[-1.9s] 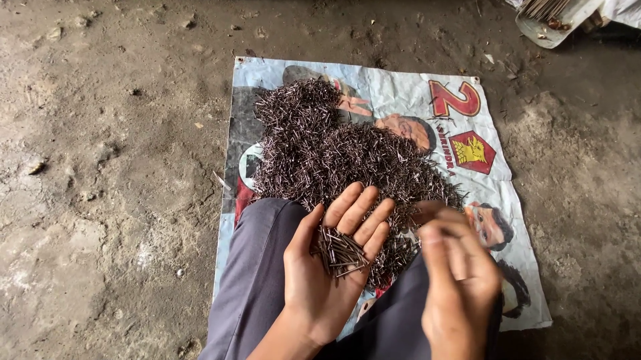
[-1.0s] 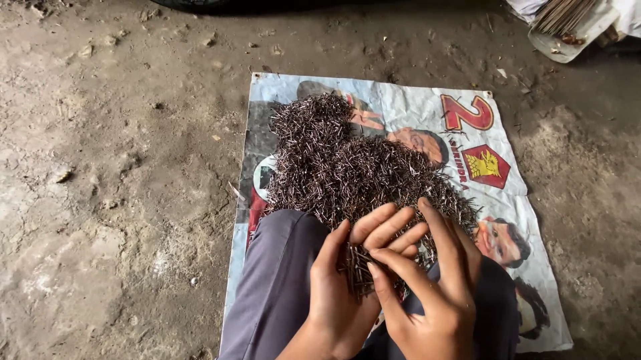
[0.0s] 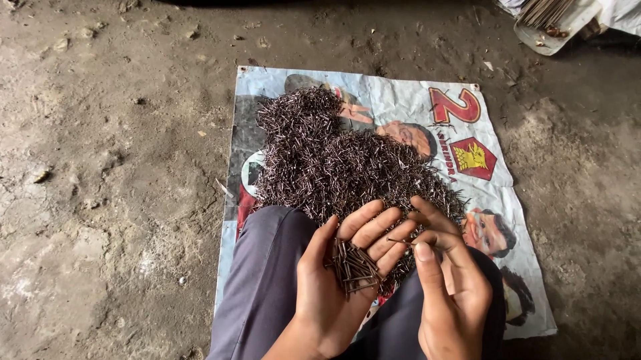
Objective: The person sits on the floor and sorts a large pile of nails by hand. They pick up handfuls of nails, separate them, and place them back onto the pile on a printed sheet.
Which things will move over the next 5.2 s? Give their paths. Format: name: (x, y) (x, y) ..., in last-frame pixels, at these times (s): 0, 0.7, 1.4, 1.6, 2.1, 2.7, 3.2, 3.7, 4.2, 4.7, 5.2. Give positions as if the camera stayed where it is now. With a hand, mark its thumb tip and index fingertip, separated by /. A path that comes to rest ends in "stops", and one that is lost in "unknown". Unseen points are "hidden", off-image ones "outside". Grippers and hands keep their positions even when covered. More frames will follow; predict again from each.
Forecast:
single dark nail: hidden hidden hidden hidden hidden hidden hidden (356, 283) (373, 284) (394, 281) (395, 284)
left hand: (335, 217)/(382, 204) (334, 217)/(376, 204) (332, 214)/(374, 197) (332, 215)/(375, 199) (337, 215)/(381, 201) (339, 219)/(384, 206) (341, 220)/(388, 210) (345, 220)/(391, 213) (340, 221)/(389, 214) (335, 219)/(380, 209) (337, 221)/(381, 210)
right hand: (424, 248)/(412, 247) (426, 249)/(416, 247) (360, 266)/(348, 237) (375, 257)/(353, 229) (364, 267)/(346, 248) (361, 269)/(352, 261) (362, 274)/(358, 274) (370, 272)/(365, 277) (394, 272)/(392, 273) (414, 277)/(409, 275) (416, 279)/(412, 278)

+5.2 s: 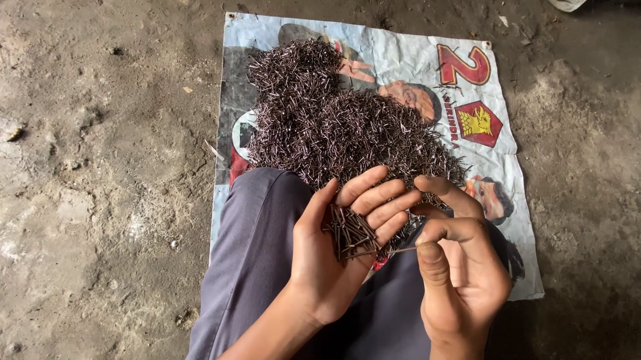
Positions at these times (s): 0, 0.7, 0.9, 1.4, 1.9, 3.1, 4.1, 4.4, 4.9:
handful of dark nails: (351, 233) (348, 231) (349, 232) (350, 236) (349, 236) (348, 236) (338, 230) (344, 227) (345, 236)
single dark nail: (403, 250) (402, 249) (405, 250) (421, 224) (418, 203) hidden hidden hidden hidden
single dark nail: hidden hidden hidden hidden hidden hidden (383, 221) (399, 204) (392, 214)
left hand: (336, 179)/(386, 169) (334, 178)/(383, 168) (335, 179)/(384, 169) (339, 183)/(391, 169) (337, 185)/(389, 167) (338, 183)/(393, 165) (322, 177)/(368, 150) (329, 174)/(374, 151) (329, 185)/(373, 156)
right hand: (429, 245)/(421, 243) (431, 239)/(422, 235) (435, 237)/(425, 235) (443, 222)/(440, 218) (436, 204)/(436, 203) (461, 197)/(481, 169) (403, 229)/(397, 224) (425, 209)/(415, 207) (418, 218)/(406, 209)

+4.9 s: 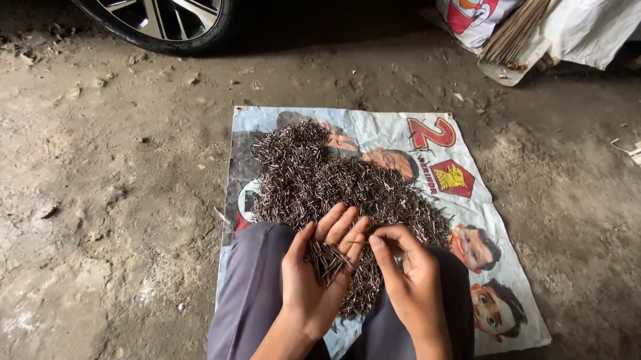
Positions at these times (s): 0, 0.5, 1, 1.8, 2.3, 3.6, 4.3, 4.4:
handful of dark nails: (327, 261) (323, 279) (328, 272) (327, 260) (311, 252) stops
single dark nail: (359, 242) (375, 238) (375, 239) hidden hidden hidden hidden hidden
single dark nail: hidden hidden hidden hidden hidden (351, 247) (382, 234) (378, 233)
left hand: (313, 224)/(343, 204) (311, 241)/(340, 219) (315, 235)/(342, 214) (312, 221)/(340, 202) (294, 217)/(321, 193) (303, 219)/(328, 201) stops
right hand: (375, 243)/(369, 239) (386, 232)/(381, 228) (389, 244)/(388, 235) (366, 254)/(360, 244) (339, 254)/(343, 248) (369, 253)/(364, 254) (393, 228)/(395, 225) (386, 232)/(387, 230)

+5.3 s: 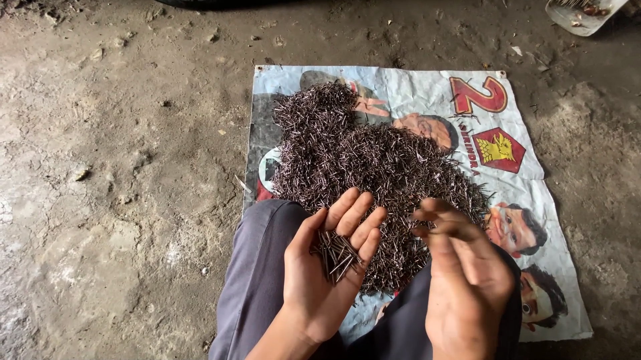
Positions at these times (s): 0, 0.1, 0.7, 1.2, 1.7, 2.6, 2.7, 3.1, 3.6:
single dark nail: hidden hidden hidden hidden (349, 269) (422, 241) hidden hidden hidden
right hand: (438, 237)/(436, 227) (464, 229)/(495, 204) (355, 261)/(342, 248) (365, 260)/(360, 253) (369, 265)/(364, 265) (444, 243)/(440, 231) (450, 240)/(449, 219) (363, 277)/(339, 260) (351, 268)/(348, 264)

